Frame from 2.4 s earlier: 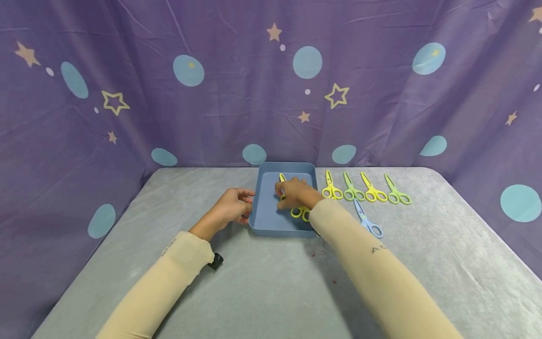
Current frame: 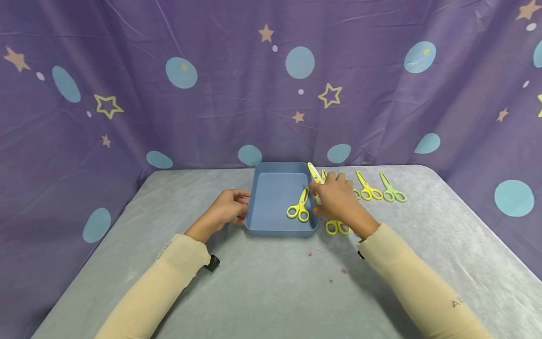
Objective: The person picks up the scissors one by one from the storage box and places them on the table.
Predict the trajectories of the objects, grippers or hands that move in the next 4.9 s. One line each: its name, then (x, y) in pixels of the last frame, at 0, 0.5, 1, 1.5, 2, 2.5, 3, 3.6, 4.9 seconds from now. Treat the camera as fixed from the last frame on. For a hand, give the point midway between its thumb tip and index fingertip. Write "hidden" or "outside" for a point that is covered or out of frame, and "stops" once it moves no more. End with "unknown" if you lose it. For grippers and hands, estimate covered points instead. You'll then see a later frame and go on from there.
yellow scissors: (319, 185) (337, 187) (361, 192) (381, 205) (385, 214) (385, 218) (385, 218) (385, 217) hidden
right hand: (308, 203) (326, 207) (350, 213) (370, 221) (376, 229) (376, 232) (374, 233) (373, 232) (320, 192)

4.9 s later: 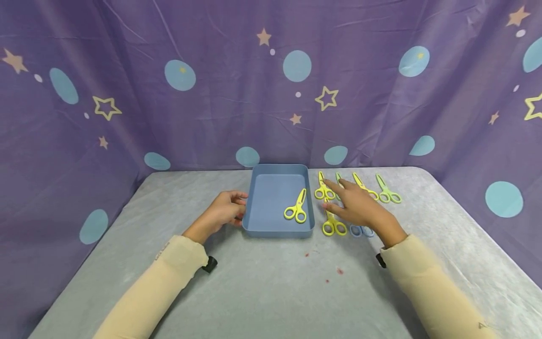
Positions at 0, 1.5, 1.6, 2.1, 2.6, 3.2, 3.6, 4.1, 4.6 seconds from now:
yellow scissors: (297, 208) (297, 208) (297, 208) (297, 205) (289, 204) (283, 203) stops

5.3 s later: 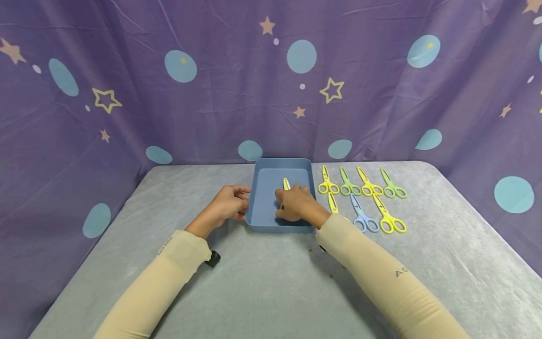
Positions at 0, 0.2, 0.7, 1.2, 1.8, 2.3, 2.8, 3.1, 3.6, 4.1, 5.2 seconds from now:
yellow scissors: (288, 195) (287, 192) (287, 187) (293, 185) (308, 188) (328, 188) (351, 189) (362, 186) (383, 189) (398, 194) (410, 214)
right hand: (273, 210) (273, 208) (275, 204) (279, 203) (295, 205) (317, 205) (339, 206) (350, 203) (371, 204) (387, 211) (401, 232)

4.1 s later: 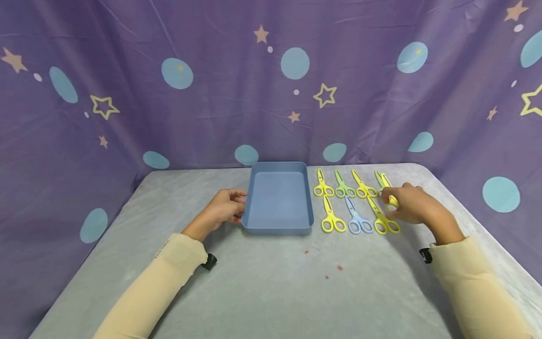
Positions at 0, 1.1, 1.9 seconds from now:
yellow scissors: (391, 195) (403, 215) (404, 217)
right hand: (380, 211) (394, 232) (394, 233)

